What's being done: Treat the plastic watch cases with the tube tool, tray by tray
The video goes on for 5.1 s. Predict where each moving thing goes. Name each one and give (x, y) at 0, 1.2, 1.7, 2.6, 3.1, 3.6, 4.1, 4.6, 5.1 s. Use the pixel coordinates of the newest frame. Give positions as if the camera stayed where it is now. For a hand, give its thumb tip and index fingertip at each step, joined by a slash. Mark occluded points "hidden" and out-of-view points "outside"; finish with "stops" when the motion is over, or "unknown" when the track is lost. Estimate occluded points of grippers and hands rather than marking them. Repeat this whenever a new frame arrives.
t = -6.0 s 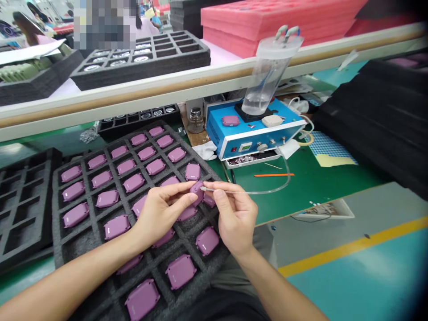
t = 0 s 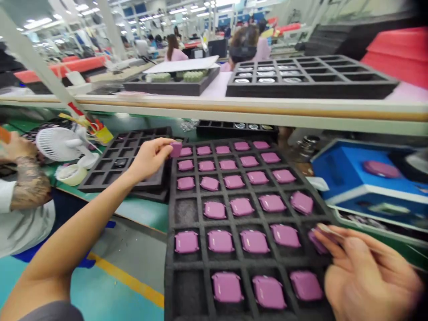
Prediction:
purple watch case: (176, 149) (329, 219) (330, 219) (324, 218) stops
left hand: (172, 147)/(176, 144) (343, 223)/(340, 213) (344, 226)/(340, 214) (340, 222)/(333, 211) (340, 223)/(334, 211) (342, 224)/(335, 213) (343, 223)/(336, 213) (343, 224)/(337, 214) (342, 223)/(333, 212)

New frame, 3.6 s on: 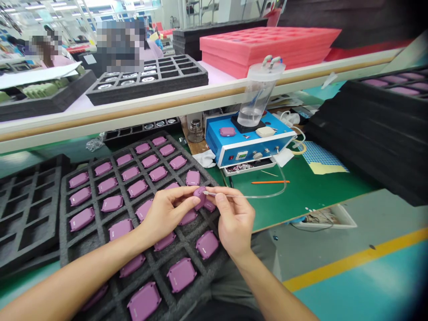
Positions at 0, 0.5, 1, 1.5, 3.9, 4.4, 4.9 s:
purple watch case: (200, 197) (200, 197) (200, 197) (200, 197) (87, 253) stops
clear tube tool with metal tip: (212, 193) (212, 194) (212, 194) (212, 193) hidden hidden (202, 207)
left hand: (201, 199)/(204, 189) (201, 198)/(204, 189) (202, 198)/(204, 189) (201, 198)/(203, 189) outside outside outside

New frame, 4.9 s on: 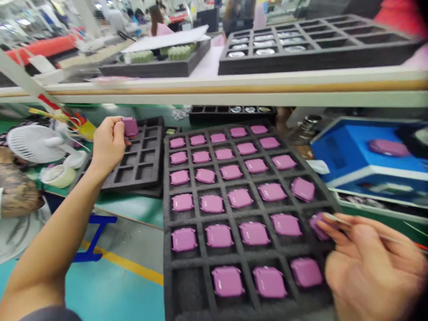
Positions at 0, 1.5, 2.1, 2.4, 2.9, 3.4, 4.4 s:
purple watch case: (129, 127) (324, 216) stops
clear tube tool with metal tip: (341, 222) (360, 221) (361, 222) (361, 222) (365, 220) (363, 220) (356, 220)
left hand: (126, 119)/(132, 117) (338, 219)/(325, 210) (339, 221)/(327, 211) (338, 219)/(328, 209) (336, 216)/(326, 209) (341, 217)/(327, 211) (341, 220)/(328, 212)
right hand: (361, 221)/(361, 227) (375, 228)/(369, 220) (376, 229)/(372, 221) (375, 228)/(371, 220) (380, 227)/(378, 219) (377, 227)/(370, 219) (371, 226)/(365, 218)

